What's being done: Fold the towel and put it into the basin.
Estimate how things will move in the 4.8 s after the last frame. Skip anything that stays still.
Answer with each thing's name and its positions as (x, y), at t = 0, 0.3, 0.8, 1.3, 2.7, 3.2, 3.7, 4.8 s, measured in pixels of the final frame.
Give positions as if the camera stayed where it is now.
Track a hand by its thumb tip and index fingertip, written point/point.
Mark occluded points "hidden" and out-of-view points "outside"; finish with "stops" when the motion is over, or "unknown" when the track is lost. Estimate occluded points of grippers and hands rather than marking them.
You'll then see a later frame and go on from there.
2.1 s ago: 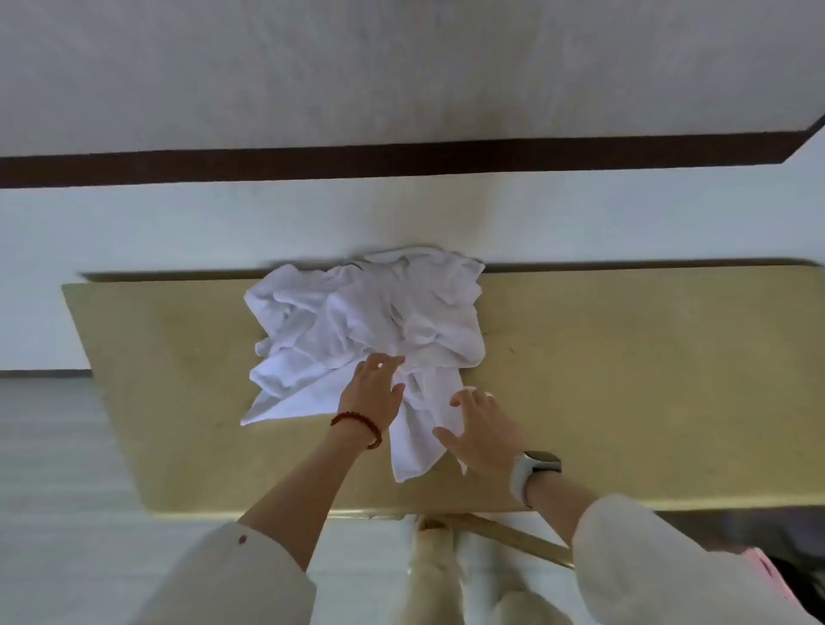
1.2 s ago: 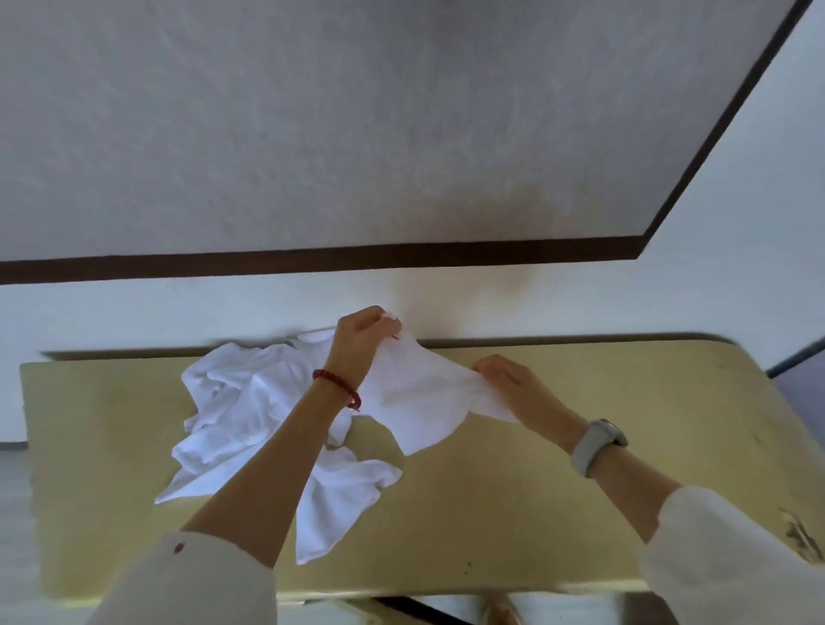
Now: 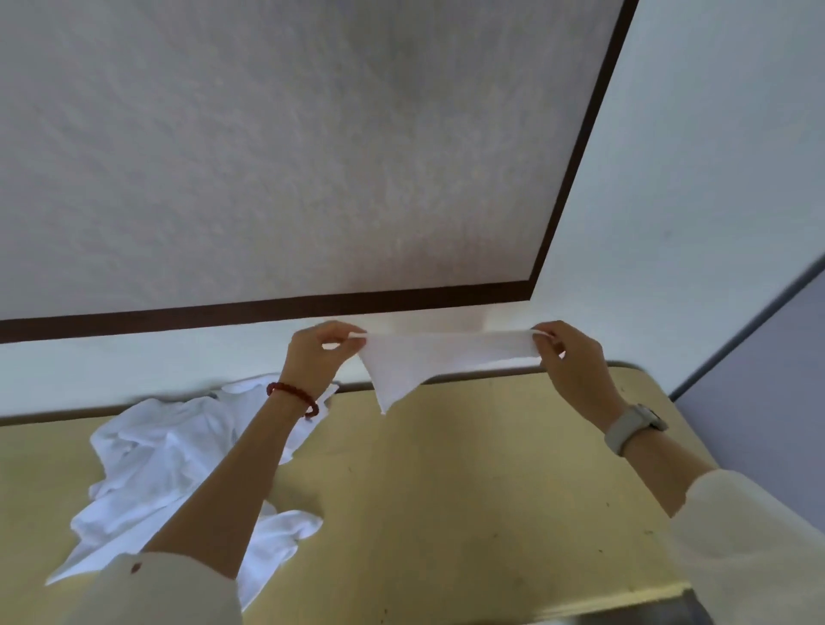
small white towel: (425, 357) (457, 451) (478, 477) (472, 464) (469, 468) (467, 471) (475, 470) (454, 480)
left hand: (360, 341)/(366, 334) (392, 497)/(396, 495) (414, 469)/(416, 475) (401, 439)/(399, 442) (393, 444)/(395, 444) (451, 471)/(440, 454) (446, 465)/(432, 450) (395, 453)/(384, 441)
right hand: (540, 335)/(532, 334) (544, 479)/(534, 479) (536, 454)/(531, 457) (526, 428)/(518, 424) (523, 437)/(520, 437) (476, 470)/(469, 448) (509, 475)/(508, 453) (428, 412)/(439, 414)

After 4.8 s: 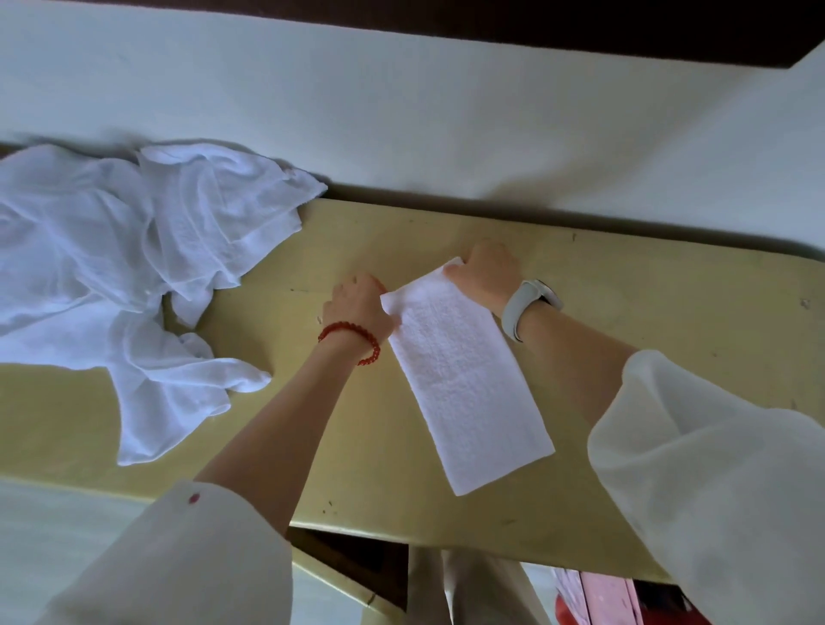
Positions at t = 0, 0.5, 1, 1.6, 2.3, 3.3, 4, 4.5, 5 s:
small white towel: (464, 376) (466, 377) (464, 371) (456, 347) (461, 361) stops
left hand: (389, 312)/(379, 288) (415, 298)/(397, 266) (409, 283)/(410, 281) (412, 352)/(416, 351) (435, 418)/(432, 413) (429, 417)/(435, 412) (411, 421)/(428, 412) (430, 367)/(422, 337) (438, 378)/(398, 314)
right hand: (457, 264)/(471, 274) (463, 260)/(458, 264) (479, 266)/(466, 259) (503, 344)/(492, 336) (515, 396)/(509, 394) (519, 401)/(513, 399) (526, 403)/(507, 394) (468, 351)/(464, 319) (484, 347)/(495, 299)

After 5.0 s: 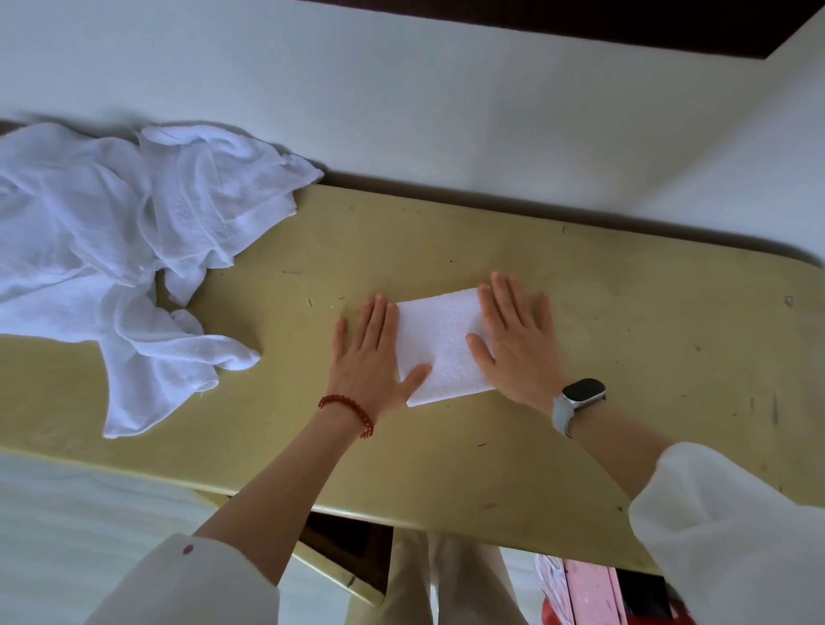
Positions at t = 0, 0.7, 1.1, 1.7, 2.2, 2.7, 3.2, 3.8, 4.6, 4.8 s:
small white towel: (443, 345) (446, 348) (423, 359) hidden hidden hidden hidden hidden hidden hidden
left hand: (424, 361)/(388, 299) (425, 321)/(412, 307) (405, 338)/(393, 332) outside unknown
right hand: (471, 333)/(485, 288) (457, 352)/(450, 315) (449, 311)/(449, 278) outside unknown

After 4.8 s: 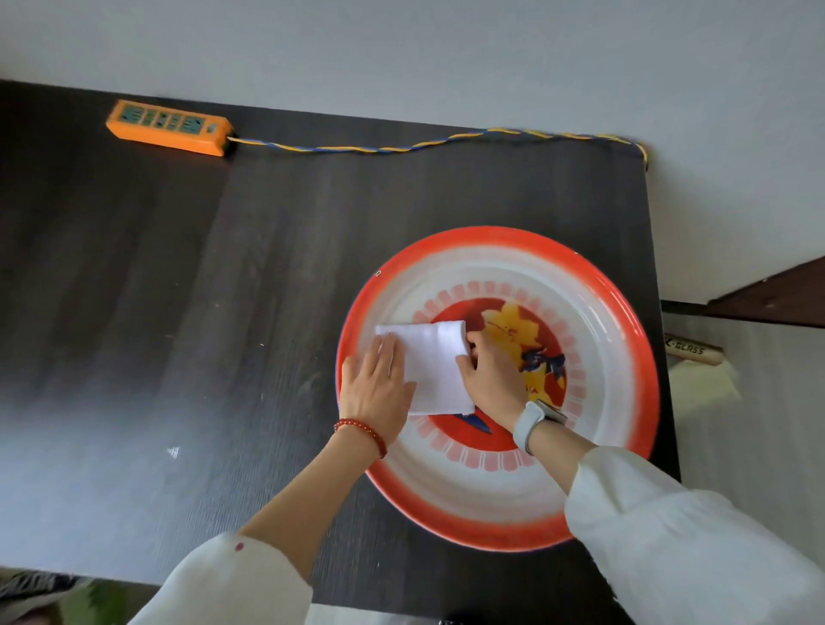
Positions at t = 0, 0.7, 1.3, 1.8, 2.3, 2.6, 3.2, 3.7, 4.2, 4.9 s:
small white towel: (425, 367) (421, 362) (463, 415) hidden hidden hidden hidden hidden hidden hidden
left hand: (408, 381)/(392, 341) (425, 380)/(395, 323) outside/(805, 385) unknown
right hand: (460, 350)/(463, 339) (442, 380)/(456, 342) outside unknown

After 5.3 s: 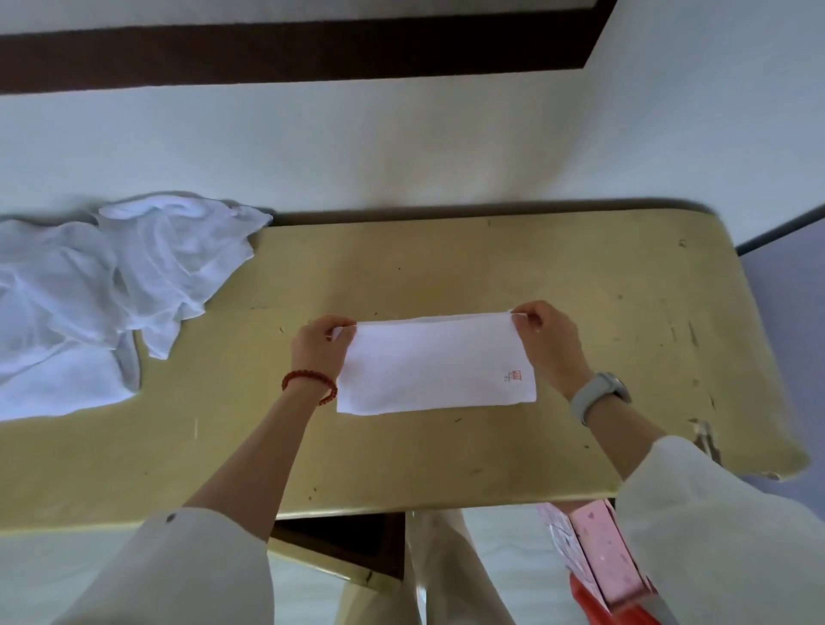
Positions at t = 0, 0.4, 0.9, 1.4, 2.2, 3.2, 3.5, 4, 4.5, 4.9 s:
small white towel: (436, 363) (435, 362) (430, 360) (431, 363) (386, 378) (390, 370) (376, 350) (384, 376) stops
left hand: (346, 326)/(352, 322) (342, 319)/(349, 314) (339, 316)/(336, 298) (384, 367)/(376, 334) (329, 308)/(308, 292) (313, 308)/(307, 302) (302, 292)/(305, 292) (357, 421)/(364, 419) (363, 434)/(370, 432) (376, 438)/(370, 436)
right hand: (521, 313)/(512, 310) (515, 307)/(509, 307) (509, 306)/(510, 292) (473, 353)/(472, 321) (448, 407)/(461, 420) (375, 272)/(367, 268) (389, 265)/(383, 261) (442, 393)/(431, 386) (448, 396)/(434, 391) (449, 397)/(437, 392)

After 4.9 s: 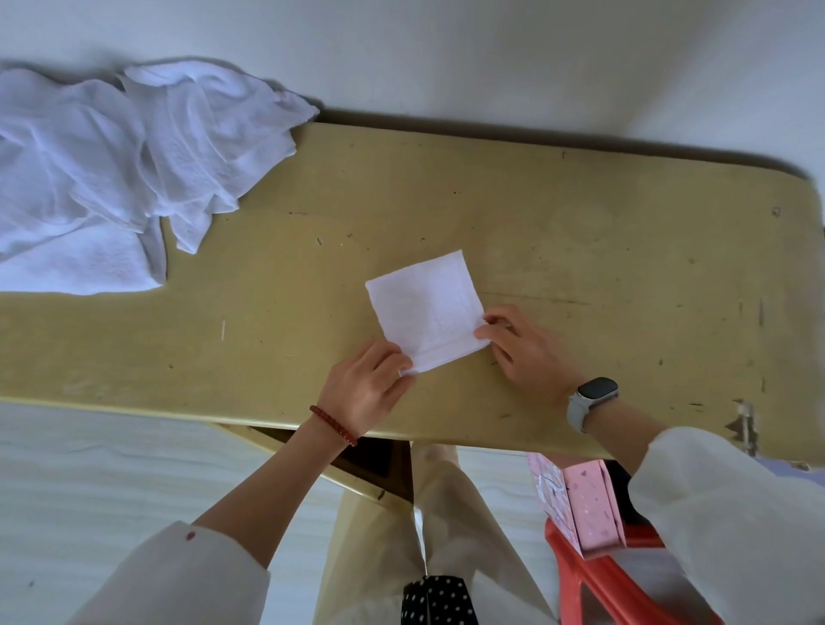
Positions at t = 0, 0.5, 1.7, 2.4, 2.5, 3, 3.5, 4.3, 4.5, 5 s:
small white towel: (427, 312) (426, 312) (432, 315) (434, 316) (434, 319) (438, 323) (331, 281) outside outside hidden
left hand: (410, 368)/(404, 366) (406, 365)/(398, 374) (426, 325)/(388, 284) (404, 279)/(393, 247) (403, 284)/(396, 258) (393, 296)/(386, 286) (268, 297)/(266, 282) unknown
right hand: (492, 339)/(479, 332) (492, 352)/(478, 331) (451, 292)/(461, 249) (455, 279)/(449, 234) (452, 275)/(441, 239) (464, 278)/(475, 283) (364, 244)/(365, 228) unknown

